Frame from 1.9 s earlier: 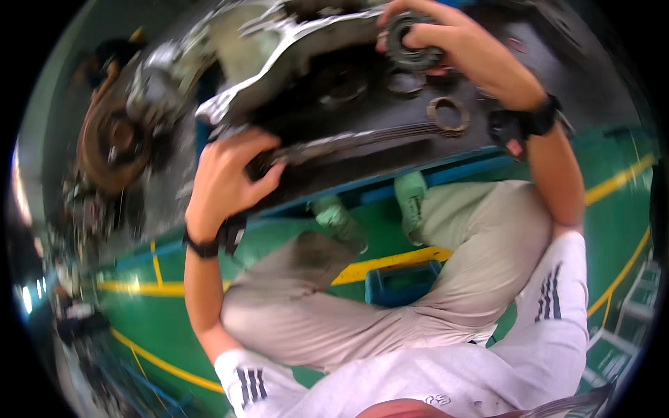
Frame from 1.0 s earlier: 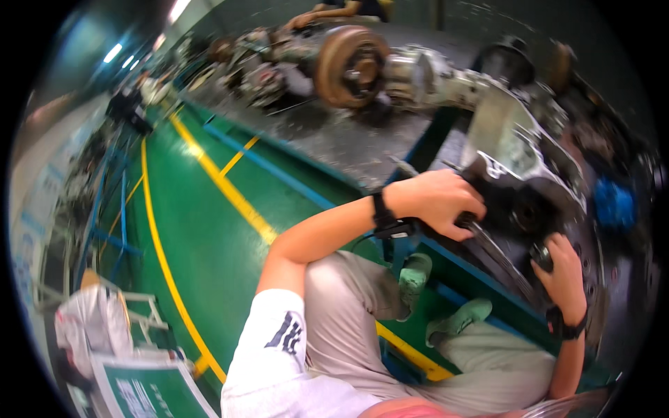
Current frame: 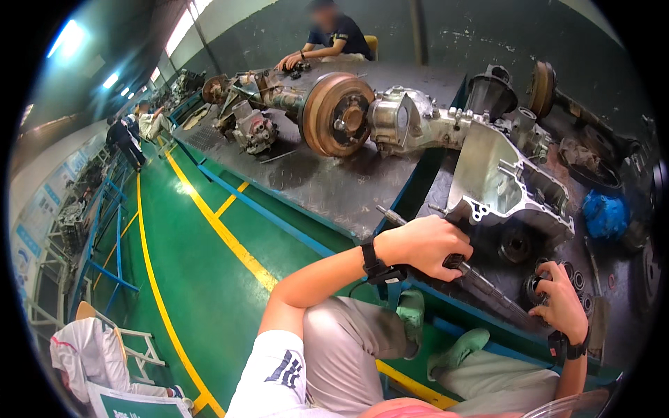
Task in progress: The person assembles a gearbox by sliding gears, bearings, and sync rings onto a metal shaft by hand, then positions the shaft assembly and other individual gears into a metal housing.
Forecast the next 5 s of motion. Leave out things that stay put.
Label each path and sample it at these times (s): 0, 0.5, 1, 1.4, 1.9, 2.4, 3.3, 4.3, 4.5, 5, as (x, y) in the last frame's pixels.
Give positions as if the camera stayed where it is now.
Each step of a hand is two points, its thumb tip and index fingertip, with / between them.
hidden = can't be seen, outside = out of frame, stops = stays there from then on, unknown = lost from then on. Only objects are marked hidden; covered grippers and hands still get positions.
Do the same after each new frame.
long splined metal shaft: (491, 291) (491, 289) (490, 291) (490, 288) (489, 287) (483, 286) (490, 271) (476, 299) (481, 297) (482, 286)
large steel gear: (537, 289) (534, 287) (534, 289) (534, 289) (533, 290) (529, 285) (532, 276) (534, 286) stops
dark bearing sleeve: hidden hidden hidden hidden hidden hidden hidden (541, 263) (514, 288) (517, 287)
dark helical gear: (454, 263) (453, 263) (453, 264) (453, 263) (453, 264) (444, 260) (451, 238) (434, 256) (437, 255) (443, 255)
left hand: (454, 276)/(460, 260) (455, 275)/(459, 258) (456, 276)/(460, 259) (457, 275)/(460, 259) (459, 273)/(461, 258) (451, 271)/(457, 256) (455, 253)/(459, 239) (436, 269)/(449, 254) (440, 270)/(451, 255) (445, 273)/(457, 246)
right hand: (531, 320)/(542, 298) (532, 315)/(538, 297) (530, 314)/(535, 297) (529, 312)/(534, 297) (530, 310)/(534, 296) (531, 307)/(536, 296) (532, 286)/(536, 274) (538, 281)/(545, 275) (522, 296)/(525, 291) (514, 306)/(525, 271)

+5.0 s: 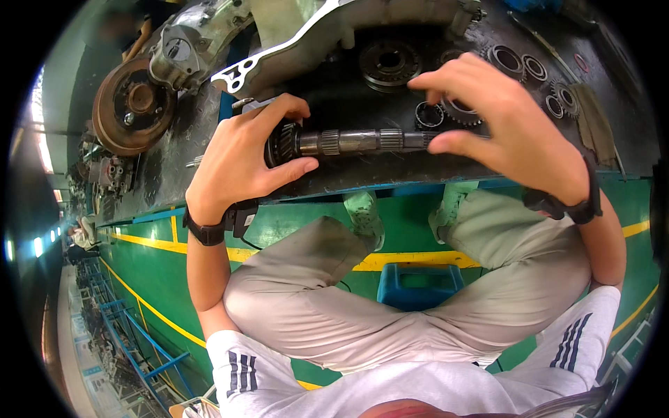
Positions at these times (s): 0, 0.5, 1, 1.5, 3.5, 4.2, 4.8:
long splined metal shaft: (376, 140) (365, 144) (374, 137) (428, 23) hidden hidden hidden
dark helical gear: (285, 144) (281, 152) (269, 146) (261, 155) (292, 159) hidden hidden
round synchronizer hub: (272, 147) (266, 156) (255, 152) (244, 159) hidden hidden hidden
left hand: (305, 163)/(299, 118) (303, 166)/(292, 120) (286, 167)/(281, 121) (270, 175)/(268, 135) (285, 181)/(266, 139) (336, 146)/(333, 116) (337, 141)/(334, 112)
right hand: (443, 143)/(420, 84) (338, 159)/(347, 133) (331, 155)/(369, 135) (436, 66)/(469, 67) (571, 127)/(581, 95) (511, 169)/(507, 161) (509, 190)/(508, 184)

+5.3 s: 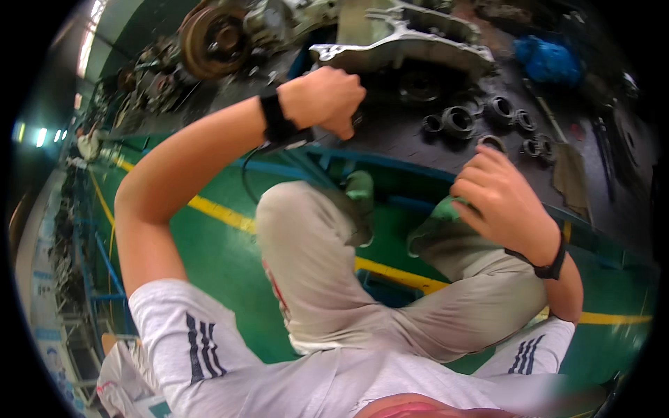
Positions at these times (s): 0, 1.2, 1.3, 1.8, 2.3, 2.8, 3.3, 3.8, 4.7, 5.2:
short input shaft with gear: hidden (253, 94) (245, 92) (264, 105) (282, 89) (275, 103) (269, 117) (279, 114) (268, 91) (211, 80)
dark helical gear: (355, 118) (348, 119) (351, 119) (378, 121) stops
round synchronizer hub: hidden (336, 113) (332, 111) (329, 120) (322, 114) (314, 108) (310, 114) (304, 115) stops
left hand: (340, 133)/(332, 109) (333, 134)/(318, 103) (325, 132)/(305, 102) (327, 140)/(310, 116) (345, 137)/(329, 110) (316, 128)/(300, 103) (310, 129)/(293, 101) (304, 129)/(285, 97) (265, 115)/(280, 84) (227, 88)/(220, 70)
right hand: (459, 206)/(465, 199) (460, 216)/(467, 209) (463, 215)/(470, 210) (467, 217)/(468, 205) (456, 220)/(461, 209) (456, 222)/(455, 209) (457, 220)/(448, 193) (458, 224)/(454, 197) (463, 218)/(466, 207) (473, 192)/(474, 191)

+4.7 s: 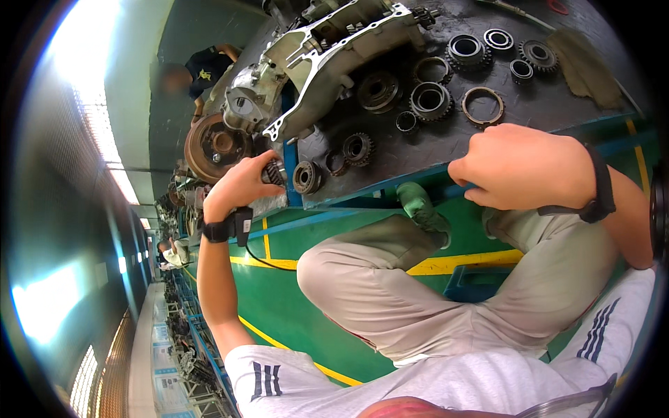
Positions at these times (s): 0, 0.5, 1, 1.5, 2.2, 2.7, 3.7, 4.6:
short input shaft with gear: (272, 172) (228, 187) (220, 169) outside (503, 5) (505, 12) stops
left hand: (278, 195)/(276, 163) (241, 187)/(229, 177) (201, 185)/(171, 125) (401, 327)/(409, 316) (380, 390)/(424, 342) (260, 198)/(261, 184) (260, 229)/(261, 218) (262, 226)/(263, 214)
right hand: (482, 195)/(481, 180) (469, 166)/(472, 163) (321, 207)/(319, 158) (425, 5)/(449, 16) (520, 13)/(531, 9) unknown

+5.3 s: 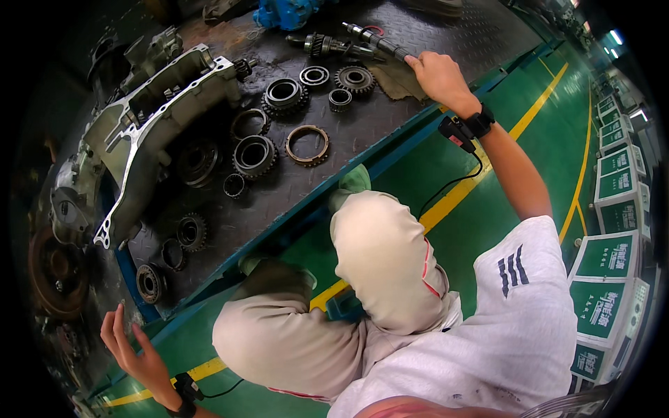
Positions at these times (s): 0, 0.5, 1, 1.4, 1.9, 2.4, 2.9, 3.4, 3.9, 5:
long splined metal shaft: (395, 50) (395, 50) (392, 50) (387, 51) (373, 59) stops
left hand: (129, 326)/(119, 306) (134, 314)/(121, 292) (135, 314)/(121, 292) (139, 310)/(123, 287) (140, 311)/(123, 289) (140, 320)/(126, 298) (145, 313)/(125, 288) (164, 298)/(150, 283) (162, 289)/(146, 273) (193, 268)/(172, 263)
right hand: (405, 58)/(423, 69) (409, 72)/(419, 66) (404, 70)/(411, 60) (408, 71)/(413, 62) (435, 60)/(435, 57) (448, 72)/(454, 73) (434, 75)/(435, 68) (353, 104)/(346, 93) (272, 263)/(263, 259) (197, 213)/(187, 205)

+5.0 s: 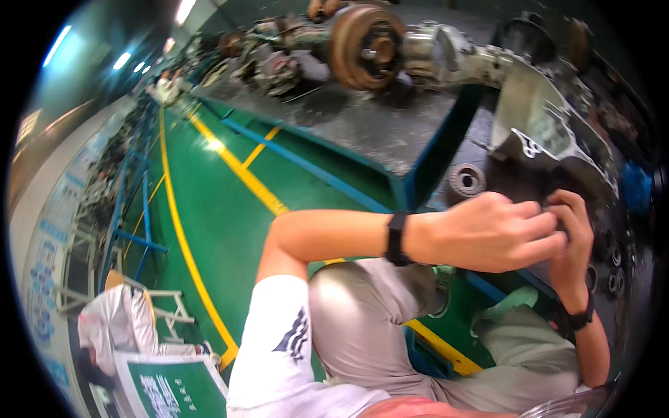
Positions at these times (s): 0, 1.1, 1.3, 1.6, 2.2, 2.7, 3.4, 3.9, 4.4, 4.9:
small silver needle bearing: hidden (609, 231) (593, 220) (590, 243) (590, 228) (591, 227) hidden hidden hidden (596, 246)
left hand: (533, 245)/(546, 232) (595, 246)/(613, 224) (582, 229)/(594, 213) (571, 265)/(589, 236) (579, 235)/(599, 219) (582, 230)/(586, 221) (589, 230)/(595, 226) (603, 252)/(591, 246) (597, 265)/(604, 238) (603, 211)/(569, 255)
right hand: (550, 225)/(555, 216) (602, 243)/(598, 234) (584, 244)/(592, 228) (583, 253)/(591, 251) (593, 236)/(582, 226) (591, 237)/(581, 238) (582, 237)/(581, 225) (607, 246)/(595, 220) (616, 241)/(598, 222) (600, 257)/(585, 258)

